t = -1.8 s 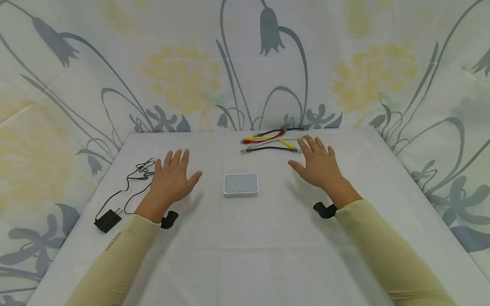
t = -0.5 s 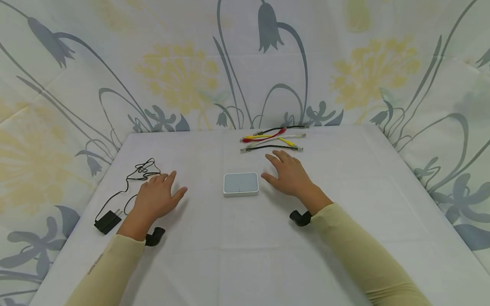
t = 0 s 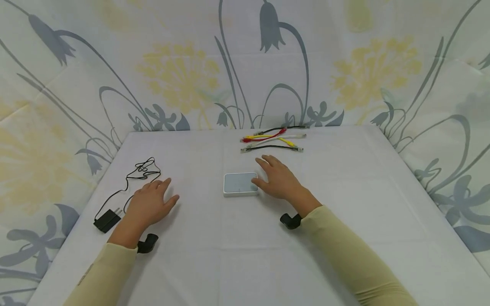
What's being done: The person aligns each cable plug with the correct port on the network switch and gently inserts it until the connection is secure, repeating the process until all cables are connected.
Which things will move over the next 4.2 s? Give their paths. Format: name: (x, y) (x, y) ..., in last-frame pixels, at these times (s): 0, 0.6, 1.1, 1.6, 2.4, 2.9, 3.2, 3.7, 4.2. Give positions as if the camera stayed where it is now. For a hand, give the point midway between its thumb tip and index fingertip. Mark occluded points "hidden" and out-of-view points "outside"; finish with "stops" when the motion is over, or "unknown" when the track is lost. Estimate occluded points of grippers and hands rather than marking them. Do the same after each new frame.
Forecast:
left hand: (176, 188) (165, 196) (157, 202) (151, 210) (153, 207) (169, 197) (180, 193) (198, 186) (214, 186)
right hand: (257, 169) (250, 175) (246, 182) stops

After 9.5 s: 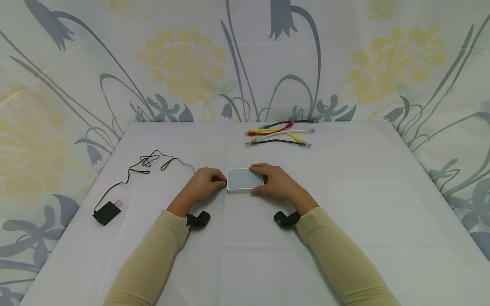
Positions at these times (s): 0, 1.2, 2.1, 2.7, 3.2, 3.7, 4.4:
small white network switch: (245, 179) (245, 179) (245, 179) (243, 178) (241, 179) (237, 179) (232, 180)
left hand: (229, 183) (228, 183) (231, 178) (237, 180) (232, 177) (228, 174) (237, 177)
right hand: (252, 179) (252, 179) (252, 179) (251, 177) (252, 178) (250, 182) (243, 185)

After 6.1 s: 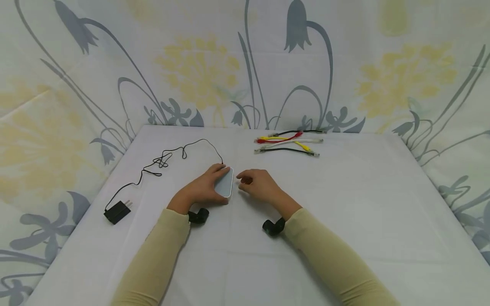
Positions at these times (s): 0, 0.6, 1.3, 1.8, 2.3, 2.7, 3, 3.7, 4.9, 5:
short black Ethernet cable: (286, 149) (286, 149) (286, 149) (291, 150) (290, 150) (290, 150) (294, 156) (306, 169) (294, 164) (295, 167)
right hand: (240, 182) (252, 171) (263, 158) (264, 154) (264, 153) (264, 154) (264, 155) (265, 160) (263, 166) (262, 166)

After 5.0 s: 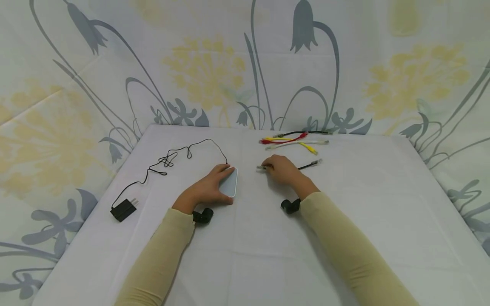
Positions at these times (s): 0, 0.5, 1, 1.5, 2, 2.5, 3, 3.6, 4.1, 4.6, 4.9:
short black Ethernet cable: (299, 168) (299, 175) (298, 178) (295, 182) (292, 185) (287, 186) stops
right hand: (266, 167) (264, 169) (262, 174) (258, 177) (256, 180) (252, 185) (249, 188) stops

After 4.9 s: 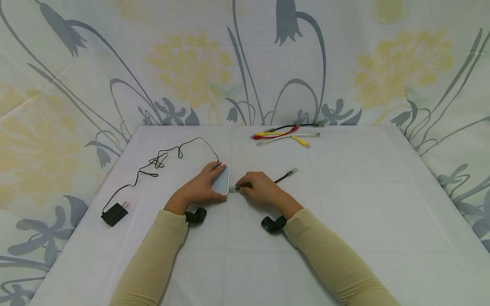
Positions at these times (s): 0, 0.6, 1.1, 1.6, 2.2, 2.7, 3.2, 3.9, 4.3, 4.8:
short black Ethernet cable: (276, 182) (274, 183) (275, 183) (275, 183) (272, 182) (273, 183) (276, 182) (258, 189) stops
right hand: (240, 187) (239, 188) (239, 189) (239, 188) (238, 188) (238, 188) (240, 187) (246, 177) (251, 164) (260, 152)

